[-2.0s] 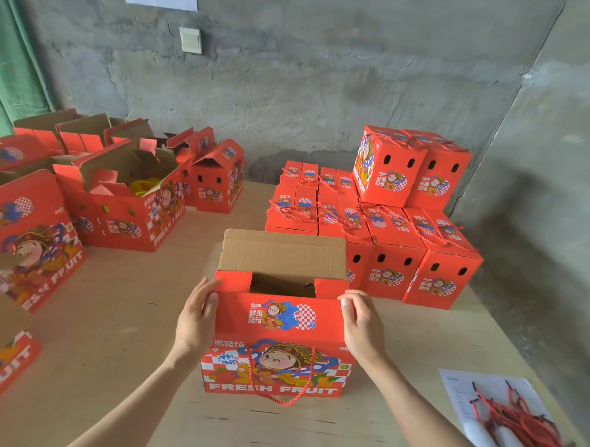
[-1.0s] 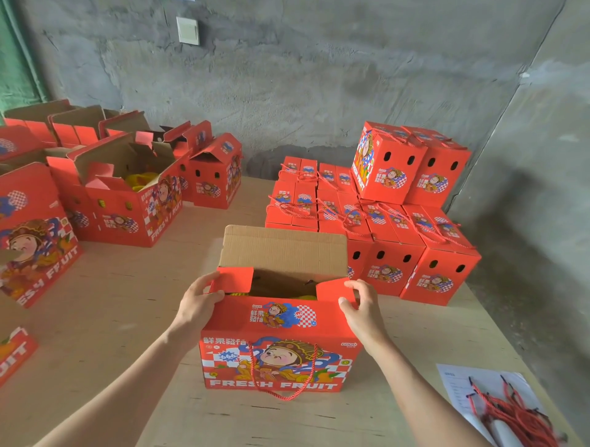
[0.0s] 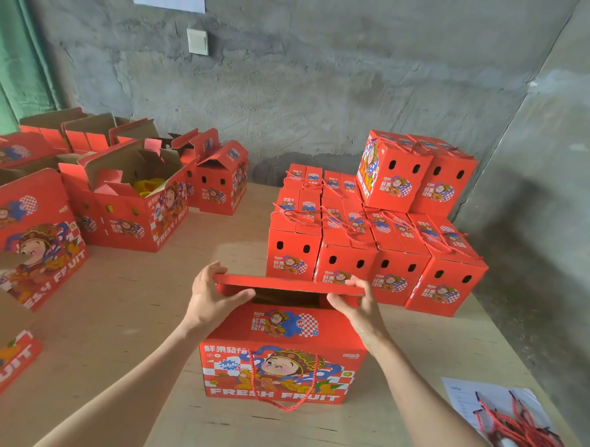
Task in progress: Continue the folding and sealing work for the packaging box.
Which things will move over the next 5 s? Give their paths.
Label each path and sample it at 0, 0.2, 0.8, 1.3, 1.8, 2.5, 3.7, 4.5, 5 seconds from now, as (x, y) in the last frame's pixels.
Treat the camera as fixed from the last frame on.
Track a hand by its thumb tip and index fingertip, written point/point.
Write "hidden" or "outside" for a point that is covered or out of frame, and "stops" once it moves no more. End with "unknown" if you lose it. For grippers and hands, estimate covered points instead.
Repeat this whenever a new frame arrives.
red fruit gift box: (282, 341) (283, 340) (281, 338) (281, 339) (280, 338) (281, 340) (281, 340) (288, 353) (285, 351)
left hand: (253, 288)/(227, 267) (251, 283)/(231, 278) (261, 300)/(258, 268) (261, 295)/(260, 266) (260, 295)/(262, 268) (281, 293)/(273, 266) (308, 322)/(305, 294) (299, 331)/(286, 306) (229, 341)/(246, 359)
right hand: (324, 293)/(342, 284) (333, 293)/(336, 292) (331, 301)/(323, 282) (330, 301)/(322, 285) (308, 297)/(300, 279) (308, 300)/(299, 279) (321, 305)/(309, 288) (309, 337)/(324, 308) (337, 332)/(319, 367)

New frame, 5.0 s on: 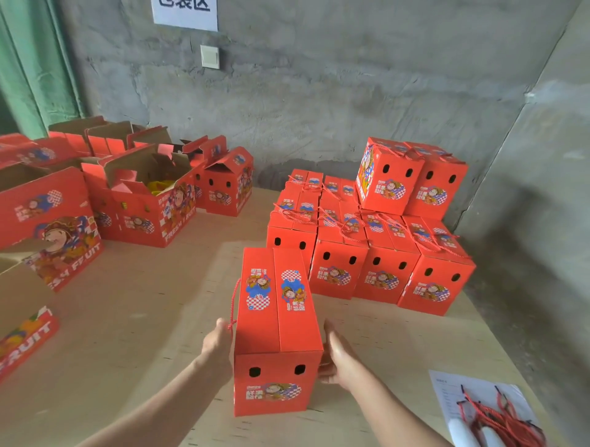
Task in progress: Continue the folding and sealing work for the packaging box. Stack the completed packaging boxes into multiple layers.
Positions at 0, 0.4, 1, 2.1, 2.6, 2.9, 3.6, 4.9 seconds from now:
red fruit gift box: (275, 332) (279, 332) (281, 333) (282, 302) (277, 322) (280, 310) (331, 206) (349, 174)
left hand: (224, 321)/(239, 338) (243, 284)/(252, 288) (240, 248)/(244, 262) (248, 258)/(251, 256) (248, 296)/(249, 277) (243, 268)/(249, 256) (310, 206)/(318, 165) (311, 222)/(307, 209)
right hand: (324, 317)/(306, 349) (307, 281)/(306, 281) (276, 231)/(274, 232) (269, 192)/(264, 191) (264, 229)/(259, 233) (275, 184)/(266, 183) (335, 65)/(328, 65) (348, 172)/(347, 138)

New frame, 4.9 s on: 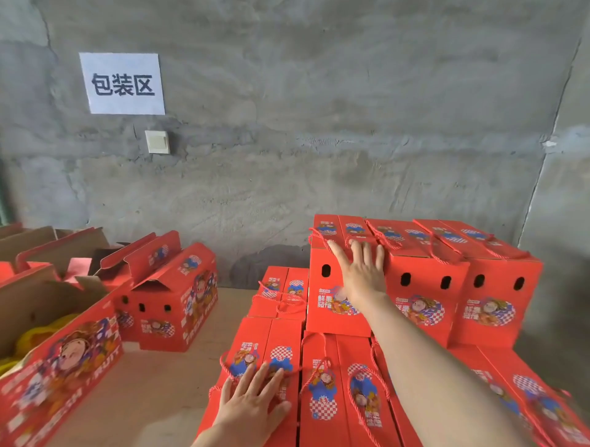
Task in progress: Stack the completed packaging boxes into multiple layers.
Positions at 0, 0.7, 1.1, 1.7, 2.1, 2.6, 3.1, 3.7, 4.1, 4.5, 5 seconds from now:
left hand: (289, 397)/(281, 360) (282, 402)/(281, 369) outside unknown
right hand: (343, 286)/(333, 233) (290, 341)/(297, 308) outside unknown

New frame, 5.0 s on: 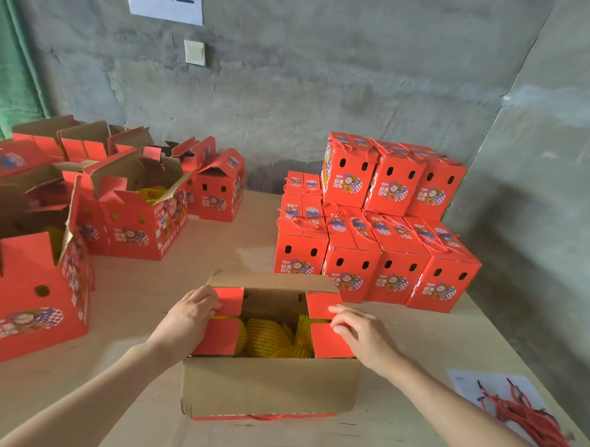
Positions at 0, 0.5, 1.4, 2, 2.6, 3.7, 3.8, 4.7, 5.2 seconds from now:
left hand: (202, 316)/(215, 312) (212, 321)/(222, 319) (205, 300)/(208, 290) (251, 353)/(237, 292) (265, 362)/(251, 304) (242, 304)/(239, 305) (238, 302)/(235, 294) (224, 307)/(201, 260) (234, 309)/(215, 306)
right hand: (337, 324)/(330, 326) (359, 369)/(329, 326) (336, 309)/(330, 298) (295, 370)/(310, 300) (283, 367)/(299, 314) (304, 317)/(295, 301) (303, 316)/(294, 303) (322, 308)/(342, 279) (324, 312)/(330, 297)

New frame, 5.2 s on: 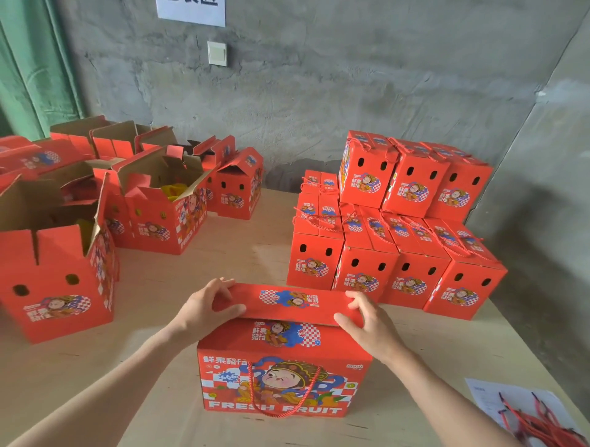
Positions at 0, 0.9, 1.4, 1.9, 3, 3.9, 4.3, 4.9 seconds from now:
left hand: (247, 305)/(229, 301) (278, 323)/(265, 282) (279, 311)/(281, 279) (266, 312)/(274, 282) (258, 307)/(266, 280) (289, 312)/(291, 280) (308, 312)/(315, 283) (307, 316)/(315, 283)
right hand: (336, 313)/(343, 298) (322, 318)/(311, 290) (322, 310)/(307, 289) (324, 309)/(308, 289) (291, 312)/(277, 286) (341, 314)/(322, 295) (355, 313)/(331, 294) (344, 310)/(331, 290)

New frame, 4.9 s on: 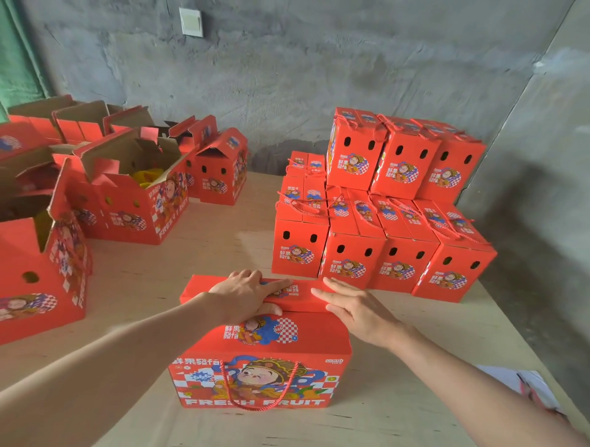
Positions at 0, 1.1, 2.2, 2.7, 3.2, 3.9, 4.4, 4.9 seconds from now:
red fruit gift box: (261, 343) (261, 343) (251, 342) (258, 347) (260, 345) (263, 330) (267, 322) (268, 323)
left hand: (284, 310)/(295, 274) (238, 303)/(253, 273) (213, 280)/(259, 252) (309, 317)/(295, 341) (176, 236)/(181, 237) (167, 259)/(210, 276) (159, 281)/(195, 315) (187, 277)/(190, 258)
right hand: (326, 301)/(312, 281) (324, 301)/(315, 279) (273, 303)/(292, 292) (269, 297)/(253, 290) (298, 270)/(298, 264) (341, 325)/(339, 307) (340, 319)/(333, 299) (340, 291)/(340, 272)

